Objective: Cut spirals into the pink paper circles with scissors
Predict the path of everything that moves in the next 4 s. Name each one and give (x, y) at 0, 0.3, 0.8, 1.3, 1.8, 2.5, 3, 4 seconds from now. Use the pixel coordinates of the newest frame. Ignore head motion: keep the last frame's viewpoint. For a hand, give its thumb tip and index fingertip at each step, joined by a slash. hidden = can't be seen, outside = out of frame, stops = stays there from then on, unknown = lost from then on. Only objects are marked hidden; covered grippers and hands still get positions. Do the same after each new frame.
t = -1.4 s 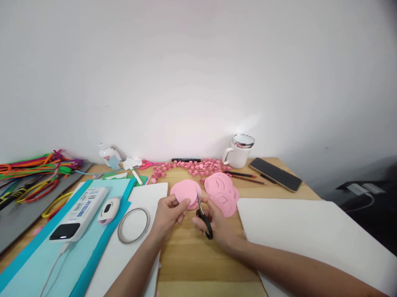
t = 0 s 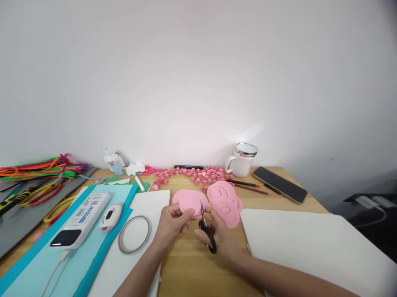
left hand: (196, 210)/(191, 221) (197, 212)/(192, 221) (196, 211)/(187, 222) (190, 205)/(185, 217) (198, 214)/(191, 226) (198, 214)/(191, 224) (194, 209)/(189, 218) (198, 213)/(192, 223)

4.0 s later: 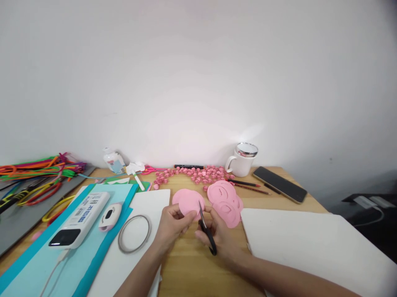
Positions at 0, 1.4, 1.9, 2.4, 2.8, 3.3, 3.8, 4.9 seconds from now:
left hand: (199, 212)/(193, 222) (195, 209)/(188, 220) (196, 210)/(191, 222) (197, 212)/(192, 223) (197, 211)/(190, 223) (195, 210)/(187, 220) (199, 213)/(191, 223) (195, 208)/(186, 218)

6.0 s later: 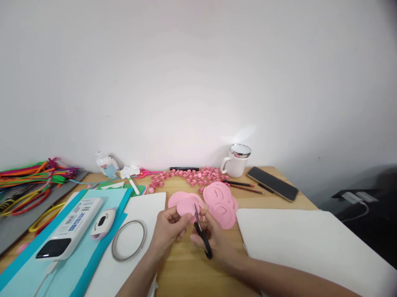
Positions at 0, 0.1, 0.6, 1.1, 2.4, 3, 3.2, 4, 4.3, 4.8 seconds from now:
left hand: (193, 214)/(190, 221) (193, 214)/(190, 220) (191, 212)/(187, 223) (193, 214)/(186, 224) (191, 212)/(186, 223) (191, 212)/(183, 223) (189, 210)/(183, 220) (190, 211)/(183, 223) (187, 209)/(182, 219) (192, 214)/(184, 226)
right hand: (188, 242)/(194, 221) (188, 242)/(194, 221) (187, 243)/(193, 221) (187, 241)/(193, 220) (187, 238)/(191, 225) (187, 237)/(192, 226) (187, 238)/(190, 225) (185, 241)/(190, 228) stops

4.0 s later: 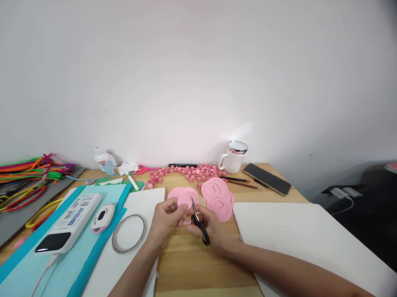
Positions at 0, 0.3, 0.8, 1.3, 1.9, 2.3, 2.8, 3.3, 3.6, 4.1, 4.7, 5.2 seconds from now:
black-handled scissors: (197, 220) (197, 221) (196, 222) (197, 221) (197, 221) (198, 221) (197, 222) (197, 223) (207, 210) (187, 215) (181, 207) (181, 208)
pink paper circle: (185, 203) (184, 203) (184, 203) (186, 203) (186, 205) (186, 205) (186, 203) (186, 203) (188, 211) (177, 224) (175, 222) (177, 220)
small pink paper scrap: hidden hidden hidden hidden hidden hidden hidden hidden (191, 225) outside hidden hidden
left hand: (190, 205)/(183, 216) (187, 202)/(182, 212) (192, 207)/(184, 219) (192, 206)/(184, 219) (190, 204)/(185, 217) (190, 203)/(185, 219) (191, 204)/(188, 217) (191, 209)/(184, 223) (195, 230)/(187, 240) outside (168, 226)/(174, 228) (172, 216)/(173, 219)
right hand: (185, 232)/(189, 221) (184, 234)/(189, 222) (184, 235)/(188, 222) (185, 232)/(189, 222) (185, 234)/(189, 222) (185, 232)/(191, 221) (185, 235)/(190, 225) (185, 237)/(190, 221) (197, 215)/(198, 202) (191, 224)/(187, 213) (185, 212)/(184, 205) (184, 214)/(184, 206)

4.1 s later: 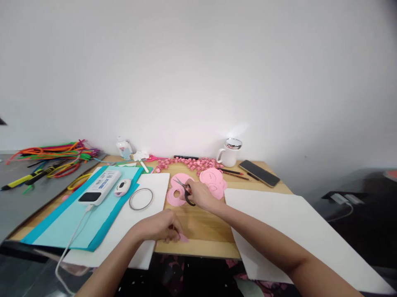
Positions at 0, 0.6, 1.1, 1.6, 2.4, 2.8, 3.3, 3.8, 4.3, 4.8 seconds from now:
black-handled scissors: (185, 191) (181, 185) (181, 186) (208, 162) (213, 180) (207, 182) (201, 174) (195, 181) (193, 185) (191, 185)
pink paper circle: (177, 196) (175, 194) (177, 194) (194, 174) (209, 174) stops
pink paper circle: (181, 180) (181, 180) (181, 180) (181, 180) (182, 176) (179, 174) (184, 167) (177, 164) (180, 171) (179, 171)
left hand: (178, 241)/(184, 246) (170, 194)/(174, 197) (173, 191)/(174, 193) (177, 183)/(180, 180) (174, 180)/(179, 180) (176, 183)/(178, 185) (181, 170)/(179, 176) (184, 169)/(186, 179) (186, 177)/(186, 187) (186, 176)/(186, 186)
right hand: (188, 197)/(185, 189) (184, 189)/(184, 184) (183, 191)/(183, 185) (199, 171)/(203, 165) (203, 187)/(208, 184) (198, 187)/(203, 182) (192, 177)/(196, 173) (188, 184)/(188, 182) (185, 190)/(187, 188) (184, 189)/(191, 187)

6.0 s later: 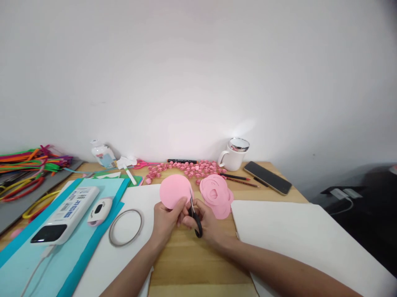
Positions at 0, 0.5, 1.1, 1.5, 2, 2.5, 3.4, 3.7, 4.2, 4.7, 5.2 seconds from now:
left hand: (187, 198)/(186, 215) (187, 199)/(183, 219) (188, 200)/(182, 220) (186, 199)/(181, 219) (188, 201)/(178, 221) (186, 198)/(183, 218) (187, 200)/(183, 217) (189, 203)/(179, 217) stops

